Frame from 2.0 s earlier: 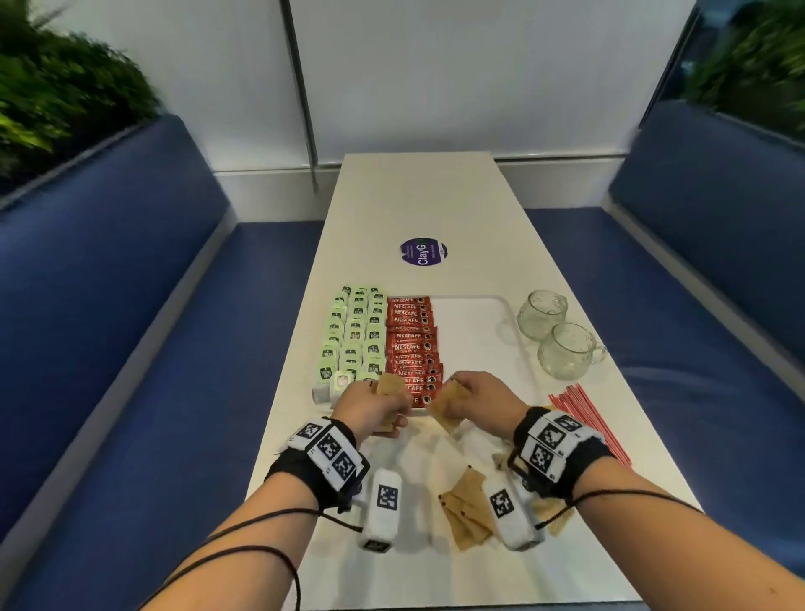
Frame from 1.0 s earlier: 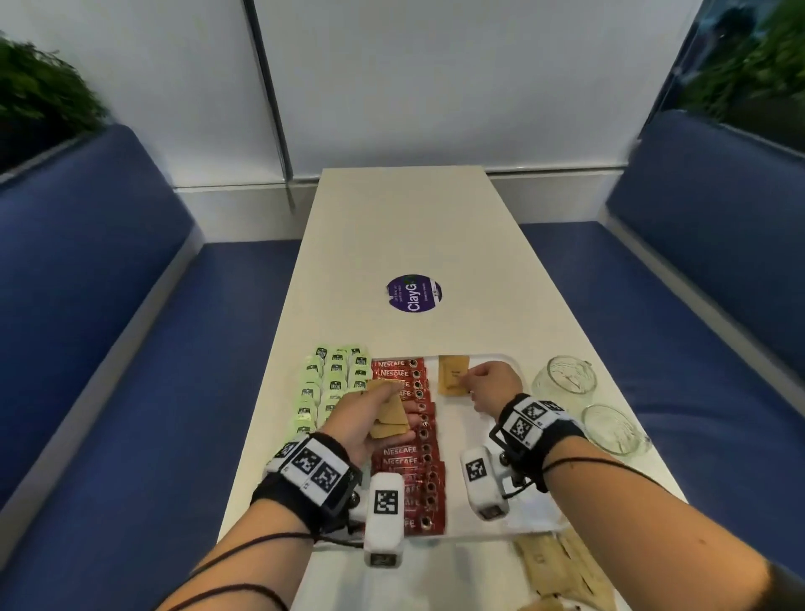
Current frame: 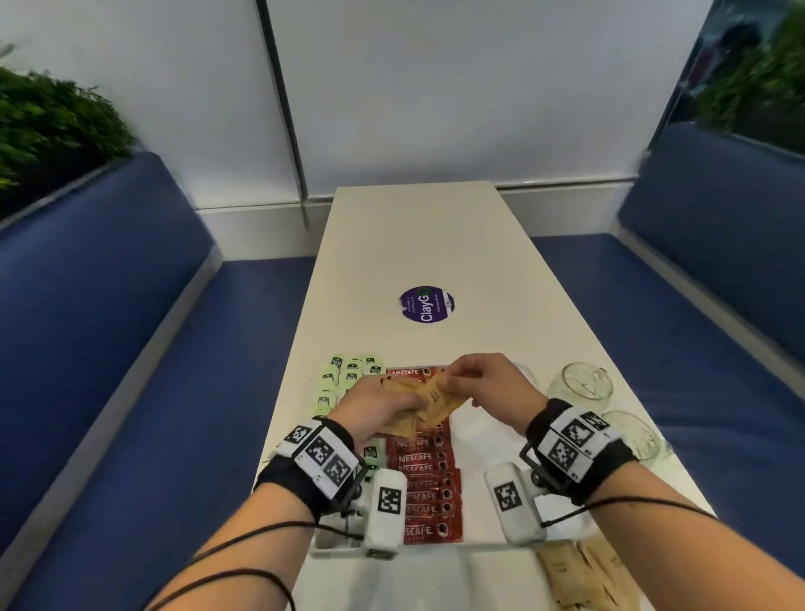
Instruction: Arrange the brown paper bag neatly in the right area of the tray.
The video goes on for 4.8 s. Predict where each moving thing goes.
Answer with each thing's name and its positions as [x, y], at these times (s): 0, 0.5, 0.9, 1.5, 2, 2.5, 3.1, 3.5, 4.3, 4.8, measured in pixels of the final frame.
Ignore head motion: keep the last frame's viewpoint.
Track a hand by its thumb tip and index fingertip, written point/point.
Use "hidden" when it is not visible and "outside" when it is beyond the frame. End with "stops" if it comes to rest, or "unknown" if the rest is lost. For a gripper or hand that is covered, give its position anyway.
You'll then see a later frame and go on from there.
brown paper sachet: [438, 401] [452, 385] [468, 381] [476, 379] stops
brown paper sachet: hidden hidden hidden [407, 398] [412, 398] [437, 401] [454, 387] [460, 390] hidden hidden
brown paper sachet: hidden hidden hidden hidden hidden [409, 403] [410, 412] [391, 385] [427, 398] [471, 372]
left hand: [428, 400]/[428, 392] [453, 394]/[448, 400] [441, 378]/[442, 383] [388, 358]/[420, 379] [405, 385]/[417, 375] [431, 409]/[423, 393] [422, 405]/[423, 397] [384, 370]/[396, 366] [425, 388]/[419, 384] [472, 375]/[466, 375]
right hand: [441, 380]/[443, 383] [470, 396]/[472, 396] [485, 385]/[483, 389] [487, 380]/[488, 386] [467, 373]/[475, 385] [457, 397]/[458, 401] [465, 390]/[468, 393] [469, 399]/[473, 404] [440, 396]/[442, 401] [479, 362]/[478, 356]

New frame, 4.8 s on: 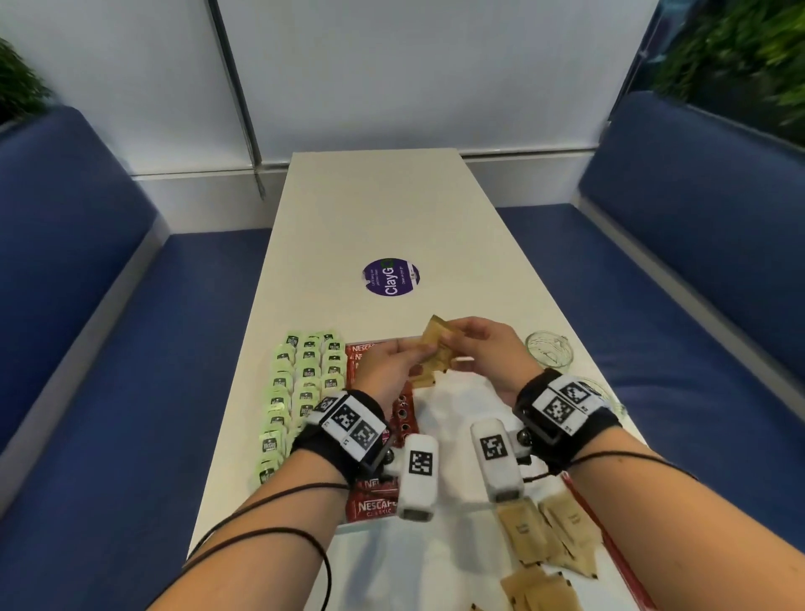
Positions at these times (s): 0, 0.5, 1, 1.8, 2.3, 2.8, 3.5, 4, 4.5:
brown paper sachet: [435, 345] [451, 369] [443, 368] [449, 379] [449, 379] [449, 379] [449, 379] [449, 379] hidden
brown paper sachet: hidden hidden hidden hidden outside [485, 538] [478, 524] [447, 465] [445, 387]
brown paper sachet: hidden hidden hidden hidden hidden [423, 597] [427, 520] [419, 465] [383, 394]
left hand: [437, 349]/[430, 349] [420, 364]/[419, 352] [410, 364]/[416, 355] [433, 491]/[430, 464] outside/[451, 603] [438, 584]/[420, 564] [412, 511]/[427, 509] [438, 478]/[436, 460] [381, 389]/[387, 390]
right hand: [444, 336]/[442, 329] [449, 360]/[452, 351] [442, 367]/[447, 349] [473, 505]/[474, 476] outside/[482, 599] [489, 548]/[493, 532] [478, 522]/[488, 515] [447, 457]/[455, 442] [454, 384]/[459, 389]

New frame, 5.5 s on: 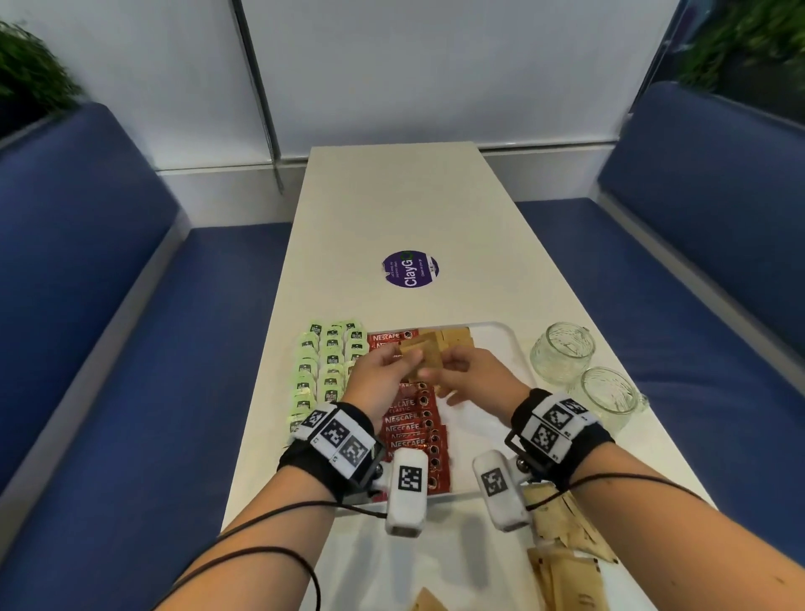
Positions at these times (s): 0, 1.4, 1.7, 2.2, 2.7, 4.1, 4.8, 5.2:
brown paper sachet: [423, 355] [470, 372] [469, 372] [469, 372] [469, 372] [469, 372] [469, 372] hidden
brown paper sachet: [428, 601] [428, 601] [428, 601] [428, 601] outside [453, 489] [432, 413] [444, 371]
brown paper sachet: outside outside outside outside outside [433, 521] [411, 435] [406, 394]
left hand: [418, 352]/[423, 351] [449, 374]/[440, 349] [453, 371]/[438, 348] [464, 438]/[454, 410] outside/[418, 576] [434, 494]/[440, 496] [428, 432]/[417, 424] [418, 391]/[409, 387]
right hand: [421, 371]/[428, 370] [469, 367]/[478, 350] [468, 365]/[478, 348] [468, 418]/[477, 398] outside/[445, 584] [462, 500]/[458, 457] [459, 418]/[456, 421] [450, 375]/[459, 374]

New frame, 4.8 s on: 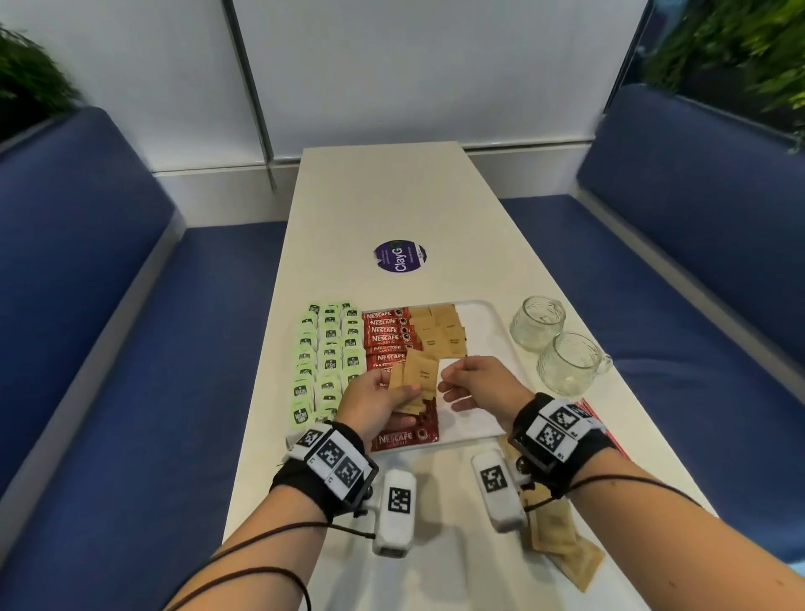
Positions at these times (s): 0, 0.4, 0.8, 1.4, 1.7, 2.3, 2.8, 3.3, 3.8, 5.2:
brown paper sachet: [421, 373] [431, 338] [441, 356] stops
brown paper sachet: [402, 388] [399, 358] [386, 347] [407, 351] [450, 335] [463, 353] stops
brown paper sachet: hidden hidden hidden hidden hidden hidden hidden hidden [550, 520] [518, 500]
left hand: [418, 387]/[408, 383] [409, 354]/[401, 352] [382, 338]/[387, 344] [398, 346]/[401, 353] [430, 331]/[430, 324] [425, 350]/[428, 356] [431, 350]/[436, 346] [435, 345]/[438, 334] [473, 434]/[478, 416] [455, 455]/[463, 448]
right hand: [445, 376]/[443, 378] [437, 341]/[445, 340] [446, 353]/[454, 361] [442, 338]/[445, 345] [459, 334]/[461, 338] [466, 349]/[484, 358] [458, 351]/[465, 335] [467, 332]/[473, 318] [522, 431]/[527, 417] [514, 511]/[517, 467]

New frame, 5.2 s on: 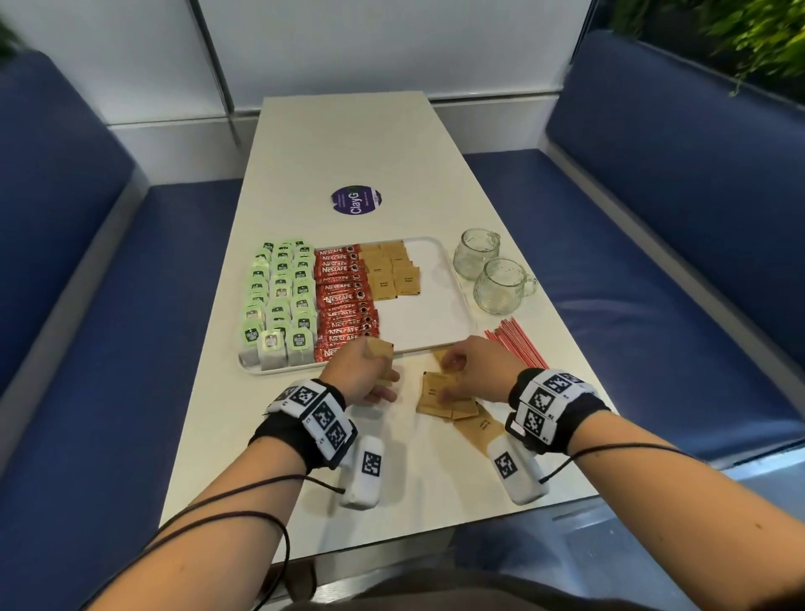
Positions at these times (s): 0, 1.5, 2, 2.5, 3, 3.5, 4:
brown paper sachet: [439, 392] [372, 294] [389, 290] [383, 291] stops
brown paper sachet: [379, 349] [348, 283] [334, 275] [347, 277] [368, 269] [412, 256] [415, 294]
left hand: [385, 357]/[392, 350] [365, 287]/[358, 281] [324, 258]/[335, 261] [333, 263]/[341, 268] [356, 272]/[357, 267] [379, 264]/[377, 250] [388, 288]/[387, 274]
right hand: [436, 401]/[443, 370] [385, 298]/[389, 298] [397, 297]/[405, 300] [392, 280]/[407, 291] [376, 267]/[379, 266] [416, 247]/[421, 261] [415, 281]/[426, 287]

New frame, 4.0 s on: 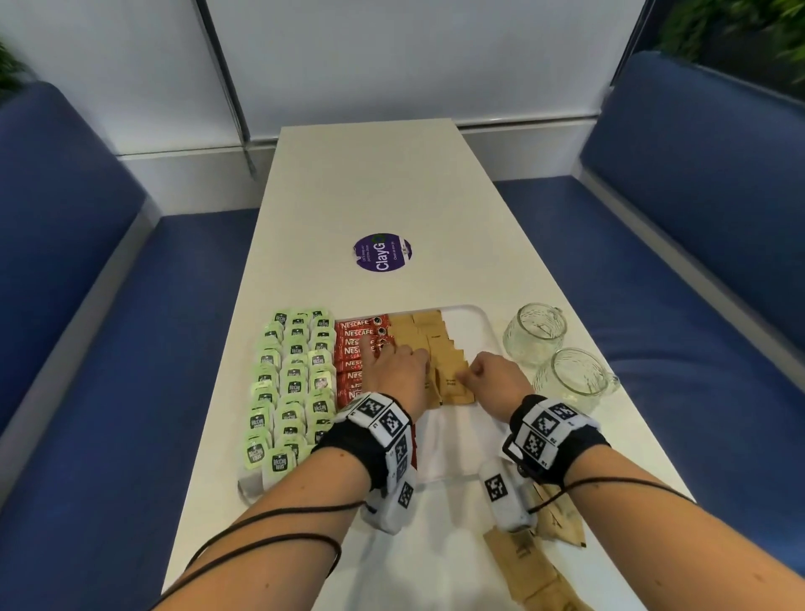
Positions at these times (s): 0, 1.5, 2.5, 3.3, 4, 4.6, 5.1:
brown paper sachet: hidden [540, 559] [499, 518] [441, 429] [463, 395] [461, 408] [461, 408]
brown paper sachet: hidden [520, 541] [433, 510] [411, 440] [363, 375] [395, 367] [440, 397]
left hand: [426, 382]/[424, 361] [545, 573]/[507, 508] [436, 506]/[443, 503] [431, 449]/[432, 442] [352, 359]/[367, 357] [387, 374]/[390, 368] [407, 387]/[398, 375]
right hand: [459, 370]/[473, 381] [555, 570]/[567, 549] [512, 527]/[505, 505] [453, 413]/[459, 412] [473, 377]/[471, 376] [440, 364]/[448, 367] [443, 376]/[448, 381]

